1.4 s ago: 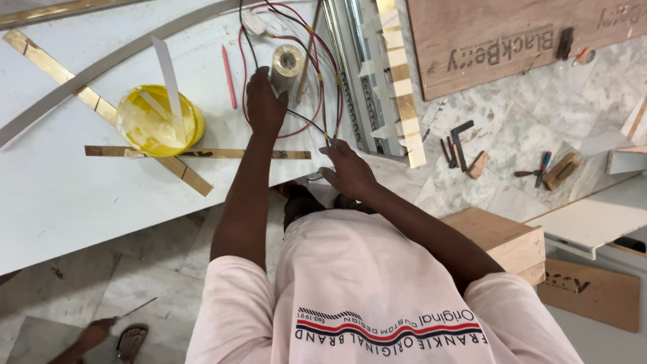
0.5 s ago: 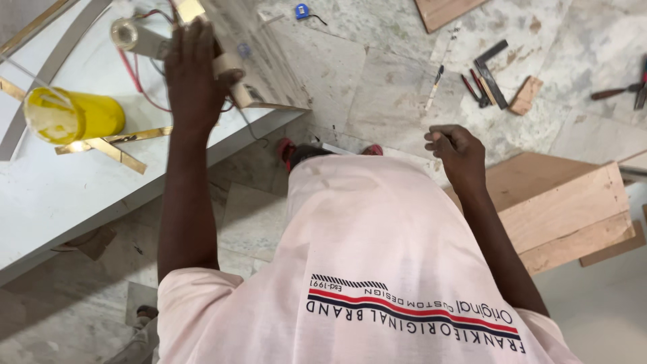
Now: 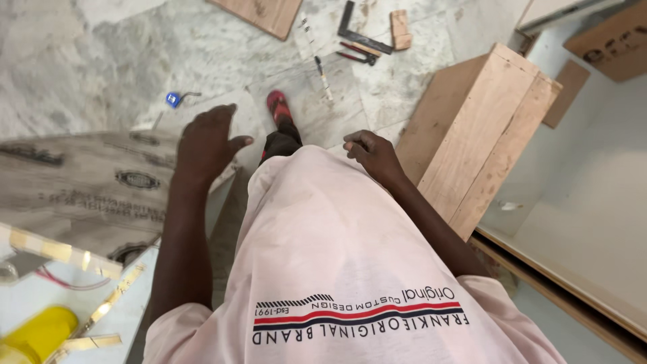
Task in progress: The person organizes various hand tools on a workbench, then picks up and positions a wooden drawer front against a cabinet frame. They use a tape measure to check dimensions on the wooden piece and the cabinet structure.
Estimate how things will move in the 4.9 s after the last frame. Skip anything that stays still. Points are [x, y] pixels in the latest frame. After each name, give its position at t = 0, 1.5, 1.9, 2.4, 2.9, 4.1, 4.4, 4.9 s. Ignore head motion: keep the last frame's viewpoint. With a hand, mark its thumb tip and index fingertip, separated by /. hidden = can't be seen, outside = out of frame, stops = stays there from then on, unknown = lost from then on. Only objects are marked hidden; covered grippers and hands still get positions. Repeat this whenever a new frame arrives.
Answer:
black metal try square: [356, 34] [356, 34] [356, 34] [350, 48] outside outside outside outside
red-handled pincers: [358, 54] [358, 54] [358, 54] [350, 77] [398, 21] outside outside outside
left hand: [251, 141]/[231, 106] [371, 1]/outside [359, 30]/[359, 30] [343, 45]/[348, 42] outside/[375, 3] outside outside outside
right hand: [347, 147]/[347, 143] [418, 38]/[418, 44] [365, 68]/[365, 72] [342, 75]/[346, 80] [392, 33]/[390, 36] outside outside outside

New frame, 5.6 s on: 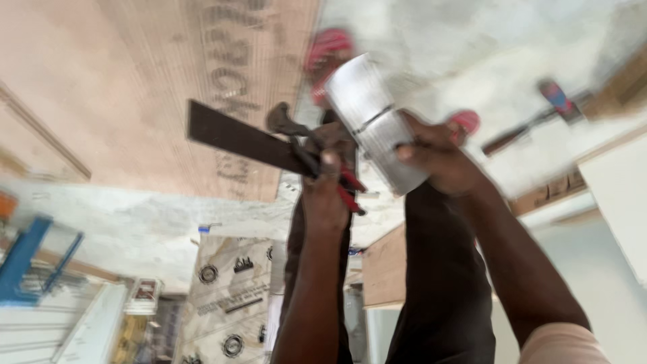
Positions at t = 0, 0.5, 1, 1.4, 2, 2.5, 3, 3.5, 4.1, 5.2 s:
black metal try square: [258, 145] [452, 166] [466, 179] [506, 122] [602, 136] outside hidden hidden hidden hidden
red-handled pincers: [308, 152] [504, 197] [498, 193] [518, 162] [599, 205] outside hidden hidden hidden hidden
small steel block plane: [374, 123] [456, 186] [467, 199] [490, 160] [592, 160] outside hidden hidden hidden hidden
chisel with blue and red handle: [559, 101] [559, 101] [531, 127] [513, 144] [587, 201] outside hidden hidden hidden hidden
chisel with brown wooden handle: [516, 133] [516, 133] [504, 132] [496, 130] [541, 191] outside hidden hidden hidden hidden
left hand: [328, 151]/[337, 140] [478, 210]/[460, 172] [473, 219]/[460, 199] [498, 176]/[478, 158] [598, 184]/[574, 148] outside unknown
right hand: [400, 156]/[381, 119] [465, 206]/[460, 195] [514, 93]/[508, 96] [491, 142]/[501, 143] [543, 197]/[549, 182] outside unknown

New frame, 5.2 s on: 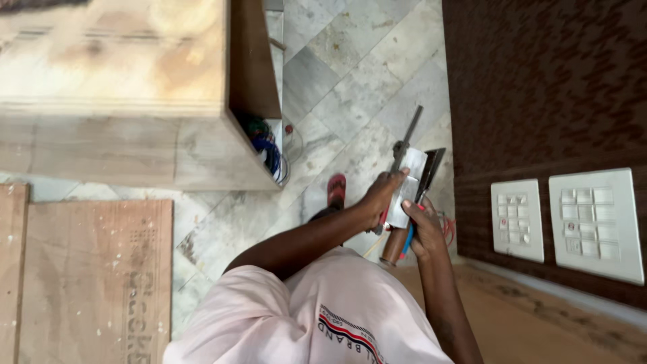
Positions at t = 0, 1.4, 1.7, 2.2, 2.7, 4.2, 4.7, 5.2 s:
black metal try square: [409, 131] outside outside outside outside outside outside outside
red-handled pincers: [392, 177] outside outside outside outside outside outside outside
small steel block plane: [406, 187] outside outside outside outside outside outside outside
chisel with blue and red handle: [419, 204] outside outside outside outside outside outside outside
chisel with brown wooden handle: [398, 235] outside outside outside outside outside outside outside
left hand: [406, 171]/[405, 182] outside outside outside outside outside outside outside
right hand: [406, 201]/[405, 189] outside outside outside outside outside outside outside

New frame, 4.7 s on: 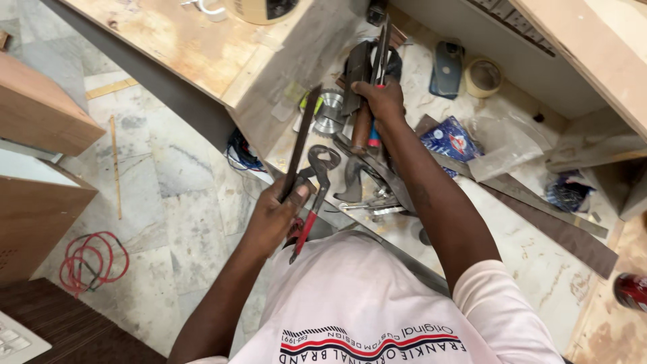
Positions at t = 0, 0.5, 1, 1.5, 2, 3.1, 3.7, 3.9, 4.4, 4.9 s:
black metal try square: [301, 140] [312, 144] [318, 122] [323, 121] [408, 76] [355, 75] [400, 85] [384, 75] [372, 78] [362, 83]
red-handled pincers: [316, 190] [316, 191] [326, 166] [334, 161] [393, 137] [401, 111] stops
small steel block plane: [356, 79] [344, 66] stops
chisel with blue and red handle: [378, 106] [357, 100] [366, 109] [373, 109] hidden [365, 121] stops
chisel with brown wooden handle: [364, 116] [341, 107] [348, 112] stops
left hand: [306, 188]/[311, 189] [304, 185]/[311, 186] [316, 165]/[321, 167] [326, 160]/[330, 162] [387, 122]/[392, 121] [350, 98]/[371, 103] [341, 125]/[327, 112] [339, 130]/[325, 117] [348, 134]/[332, 115] [360, 200]/[343, 183]
right hand: [356, 85]/[366, 79] [345, 72]/[358, 75] [371, 90]/[370, 97] [378, 93]/[384, 95] [394, 149]/[387, 142] [379, 158]/[377, 140] [382, 157]/[399, 134] [372, 133]/[390, 119] [362, 112]/[376, 99] [421, 230]/[427, 201]

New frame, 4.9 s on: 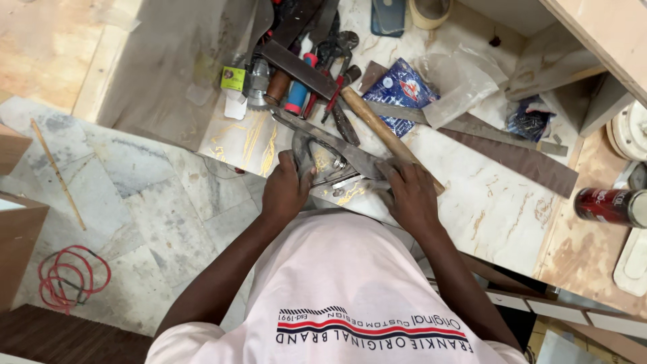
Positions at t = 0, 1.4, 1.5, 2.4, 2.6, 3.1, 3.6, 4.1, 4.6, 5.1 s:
wooden-handled hammer: [382, 131] [358, 67] [338, 59] [327, 64] stops
long metal bench plane: [342, 154] [365, 156] [360, 157] [377, 154] stops
long yellow screwdriver with green handle: hidden hidden hidden hidden hidden hidden hidden hidden outside [462, 29]
small thin metal file: hidden hidden hidden [376, 190] [411, 214] [349, 235] hidden hidden hidden hidden
left hand: [314, 173]/[292, 159] [340, 174]/[317, 159] [338, 173]/[316, 159] [389, 189]/[389, 192] [406, 216]/[419, 210] [334, 242]/[336, 244] [199, 310]/[203, 306] [210, 277]/[219, 280] [261, 215]/[263, 218] [243, 198]/[243, 194]
right hand: [381, 194]/[381, 164] [347, 85]/[346, 83] [330, 74]/[337, 69] [467, 191]/[475, 186] [455, 202]/[453, 192] [380, 232]/[379, 228] [225, 300]/[219, 298] [375, 145]/[379, 145] outside unknown

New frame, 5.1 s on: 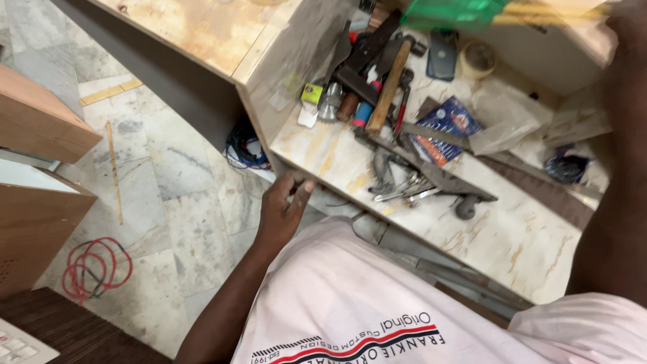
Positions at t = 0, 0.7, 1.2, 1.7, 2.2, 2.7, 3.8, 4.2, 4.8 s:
long yellow screwdriver with green handle: [468, 110] [246, 267] [266, 216] [283, 224] [308, 258] [278, 248] hidden hidden hidden
left hand: [311, 184]/[308, 183] [226, 284]/[227, 275] [244, 273]/[248, 259] [282, 264]/[285, 255] [305, 285]/[305, 282] [277, 265]/[276, 262] [247, 279]/[250, 278] [247, 278]/[248, 277] [177, 254]/[168, 219]

